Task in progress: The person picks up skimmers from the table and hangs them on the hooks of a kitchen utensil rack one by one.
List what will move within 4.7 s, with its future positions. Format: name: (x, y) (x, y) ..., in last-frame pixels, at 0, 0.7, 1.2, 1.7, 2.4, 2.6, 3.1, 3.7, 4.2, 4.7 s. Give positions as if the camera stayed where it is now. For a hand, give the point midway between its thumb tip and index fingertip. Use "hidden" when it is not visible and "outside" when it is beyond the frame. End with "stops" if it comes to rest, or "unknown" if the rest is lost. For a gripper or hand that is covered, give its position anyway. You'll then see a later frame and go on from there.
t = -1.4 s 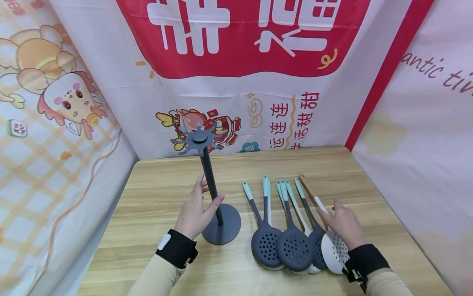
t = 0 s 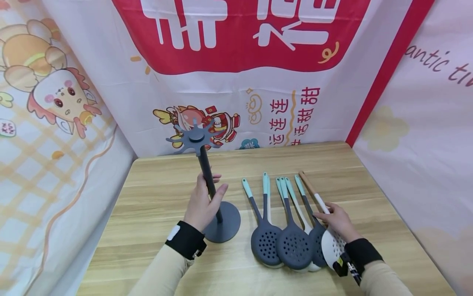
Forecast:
white skimmer with wooden handle: (325, 211) (324, 209) (325, 209) (325, 209) (326, 208) (327, 208) (328, 208) (331, 206) (329, 202) (320, 191)
right hand: (317, 208) (315, 207) (318, 206) (319, 205) (319, 205) (320, 204) (322, 204) (328, 204) (325, 201) (317, 193)

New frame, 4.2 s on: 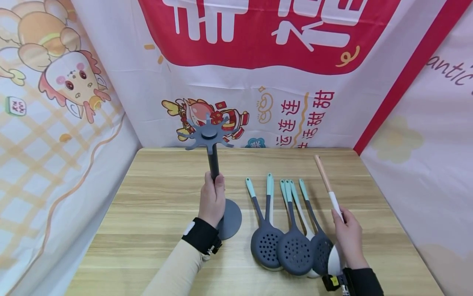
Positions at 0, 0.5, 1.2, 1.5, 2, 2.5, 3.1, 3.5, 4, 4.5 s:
white skimmer with wooden handle: (338, 210) (331, 199) (326, 192) (322, 190) (313, 189) (298, 188) (286, 185) (280, 183) (276, 182) (275, 183)
right hand: (331, 208) (324, 199) (319, 194) (315, 193) (306, 191) (292, 189) (279, 188) (274, 187) (271, 187) (270, 187)

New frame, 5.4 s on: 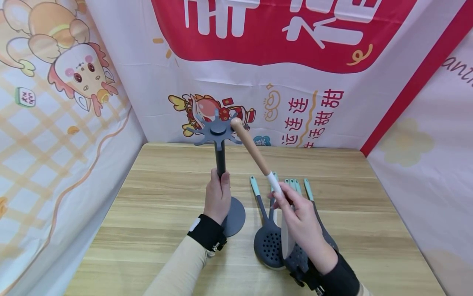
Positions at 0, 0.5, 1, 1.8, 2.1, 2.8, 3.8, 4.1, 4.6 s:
white skimmer with wooden handle: (275, 183) (270, 185) (261, 185) (254, 183) (250, 181) (246, 177) stops
right hand: (269, 188) (264, 190) (253, 193) (246, 191) (243, 186) (239, 183) (235, 180) (242, 178) (250, 184)

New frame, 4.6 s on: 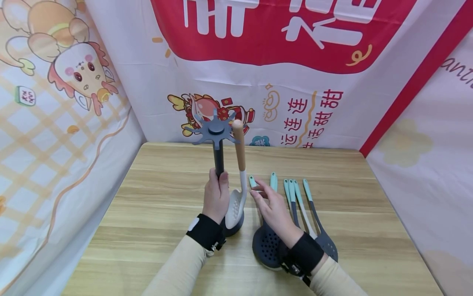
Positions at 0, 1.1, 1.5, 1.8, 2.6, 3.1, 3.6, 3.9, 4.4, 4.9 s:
gray skimmer with mint handle: (264, 224) (264, 224) (264, 224) (264, 224) (264, 219) (264, 218) (264, 216) (265, 215) (267, 210) (269, 203)
right hand: (249, 184) (257, 200) (258, 207) (258, 210) (258, 221) (259, 221) (260, 219) (261, 217) (263, 213) (267, 205)

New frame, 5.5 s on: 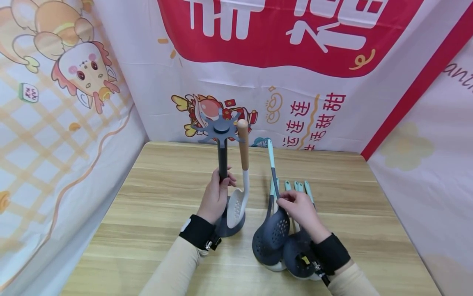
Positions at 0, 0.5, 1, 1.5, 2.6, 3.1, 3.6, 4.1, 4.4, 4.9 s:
gray skimmer with mint handle: (278, 194) (278, 190) (276, 183) (274, 181) (269, 185) (269, 185) (268, 186) (266, 186) stops
right hand: (275, 197) (275, 193) (271, 192) (268, 193) (266, 199) (267, 199) (266, 200) (265, 200) stops

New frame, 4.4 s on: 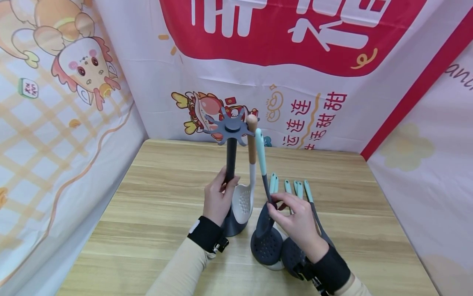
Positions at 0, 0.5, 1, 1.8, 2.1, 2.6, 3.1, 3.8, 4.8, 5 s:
gray skimmer with mint handle: (266, 187) (264, 186) (261, 185) (256, 182) stops
right hand: (265, 201) (263, 200) (259, 199) (254, 195) (253, 194) (253, 194) (257, 191) (281, 185) (298, 198) (298, 203)

